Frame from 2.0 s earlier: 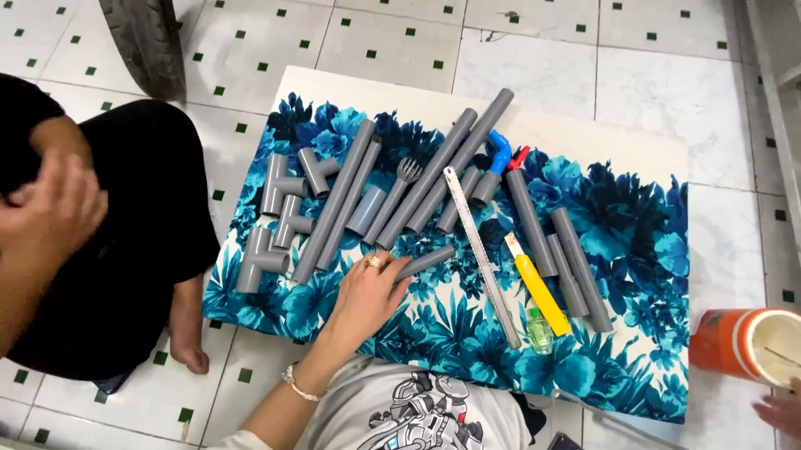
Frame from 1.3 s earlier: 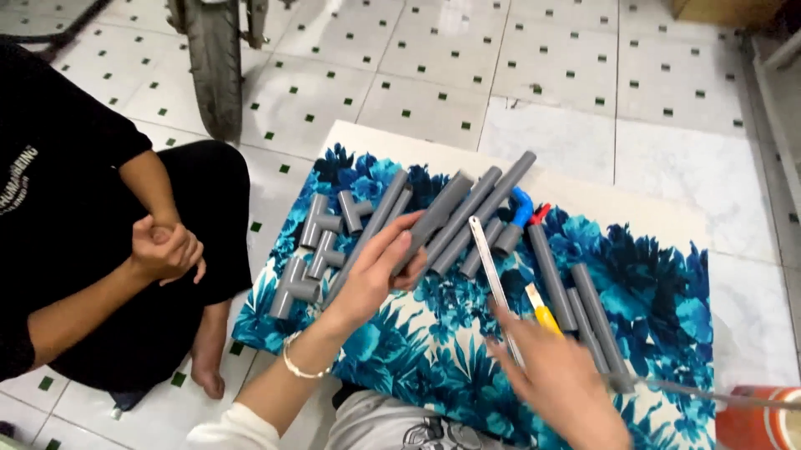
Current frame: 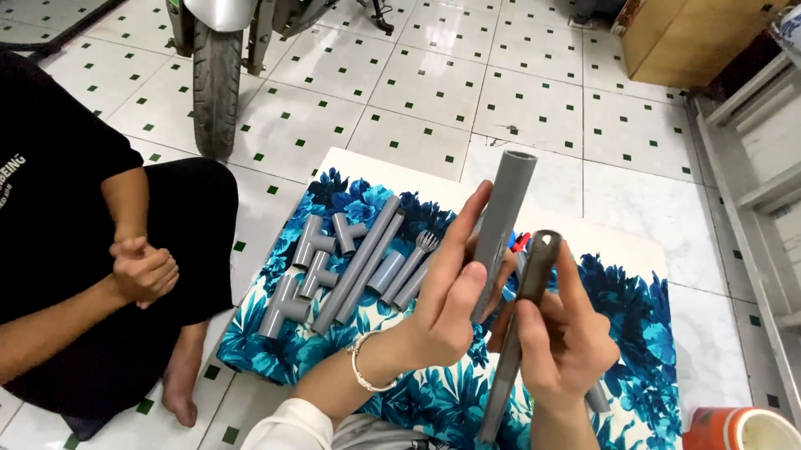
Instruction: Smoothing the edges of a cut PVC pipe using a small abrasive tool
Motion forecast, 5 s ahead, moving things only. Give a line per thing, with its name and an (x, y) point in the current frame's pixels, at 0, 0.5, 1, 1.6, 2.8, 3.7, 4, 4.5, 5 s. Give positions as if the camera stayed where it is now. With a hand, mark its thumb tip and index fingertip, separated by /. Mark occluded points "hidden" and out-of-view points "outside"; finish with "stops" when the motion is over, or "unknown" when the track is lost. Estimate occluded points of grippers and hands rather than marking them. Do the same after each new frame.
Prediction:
short gray PVC pipe: (499, 235) (498, 230) (494, 229) (495, 234) (467, 219) (459, 217) (462, 221) (459, 235) (451, 224)
dark metal file: (518, 335) (504, 350) (492, 345) (494, 351) (478, 343) (473, 340) (478, 340) (471, 350) (460, 342)
left hand: (478, 263)/(488, 183) (481, 277)/(482, 192) (489, 279)/(478, 197) (495, 281)/(477, 199) (473, 277)/(454, 183) (442, 283)/(447, 182) (438, 291)/(448, 183) (430, 288)/(447, 196) (430, 255)/(439, 187)
right hand: (525, 306)/(563, 243) (513, 321)/(536, 273) (501, 310)/(528, 272) (503, 315)/(529, 274) (484, 304)/(507, 262) (479, 300)/(503, 260) (482, 302)/(507, 261) (478, 312)/(500, 274) (468, 308)/(487, 270)

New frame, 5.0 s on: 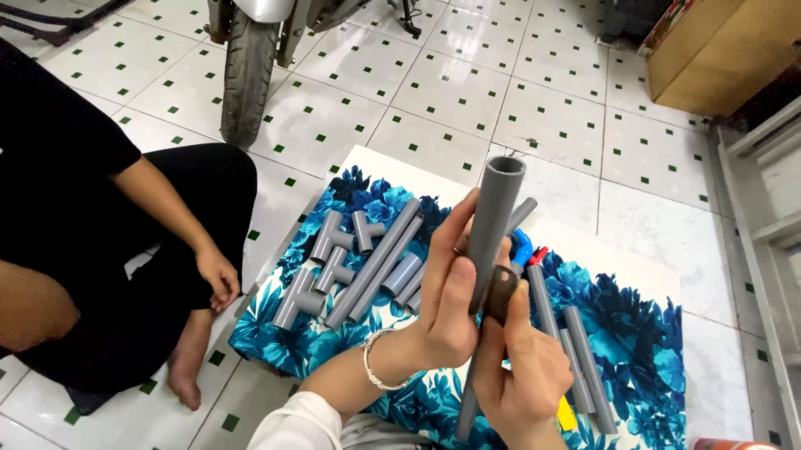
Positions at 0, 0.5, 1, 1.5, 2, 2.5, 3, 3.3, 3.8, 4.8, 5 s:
short gray PVC pipe: (491, 234) (488, 240) (490, 216) (493, 215) (504, 225) (491, 222) (490, 222) (486, 224) (494, 224) (486, 226) (496, 229)
dark metal file: (484, 352) (487, 347) (488, 337) (493, 337) (500, 338) (489, 341) (485, 336) (484, 339) (487, 342) (489, 342) (495, 340)
left hand: (467, 262)/(481, 196) (466, 268)/(478, 200) (469, 240)/(480, 174) (472, 244)/(483, 175) (478, 254)/(490, 186) (473, 246)/(480, 181) (469, 249)/(479, 182) (465, 247)/(475, 181) (469, 250)/(481, 185) (464, 250)/(473, 186) (470, 254)/(480, 187)
right hand: (493, 318)/(517, 282) (495, 314)/(522, 276) (503, 297)/(528, 252) (510, 296)/(534, 252) (508, 302)/(537, 259) (496, 299)/(523, 257) (495, 298)/(521, 258) (492, 300)/(517, 260) (497, 303)/(524, 263) (496, 303)/(520, 261) (503, 299)/(529, 258)

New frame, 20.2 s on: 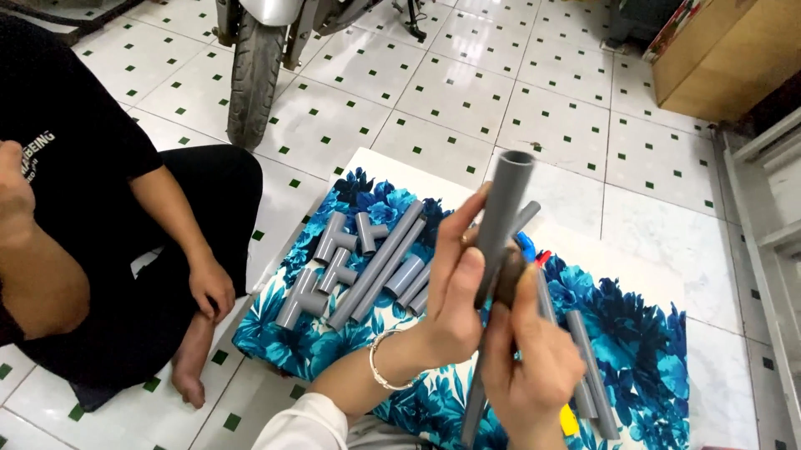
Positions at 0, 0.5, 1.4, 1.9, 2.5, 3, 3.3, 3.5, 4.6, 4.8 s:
short gray PVC pipe: (498, 228) (506, 231) (499, 225) (489, 220) (495, 220) (501, 226) (508, 230) (513, 233) (528, 237) (537, 249)
dark metal file: (491, 346) (500, 347) (494, 341) (481, 352) (485, 352) (490, 345) (509, 349) (509, 352) (503, 354) (515, 349)
left hand: (475, 255)/(488, 190) (478, 256)/(495, 191) (472, 250)/(487, 186) (465, 243)/(483, 181) (471, 245)/(488, 182) (475, 253)/(495, 192) (478, 244)/(508, 186) (482, 245)/(515, 188) (504, 269)/(523, 199) (510, 280)/(527, 208)
right hand: (502, 309)/(527, 269) (509, 308)/(532, 268) (502, 303)/(527, 261) (492, 310)/(515, 272) (497, 312)/(520, 274) (503, 309)/(528, 271) (521, 322)/(554, 271) (522, 324)/(559, 274) (520, 318)/(559, 278) (531, 311)/(571, 274)

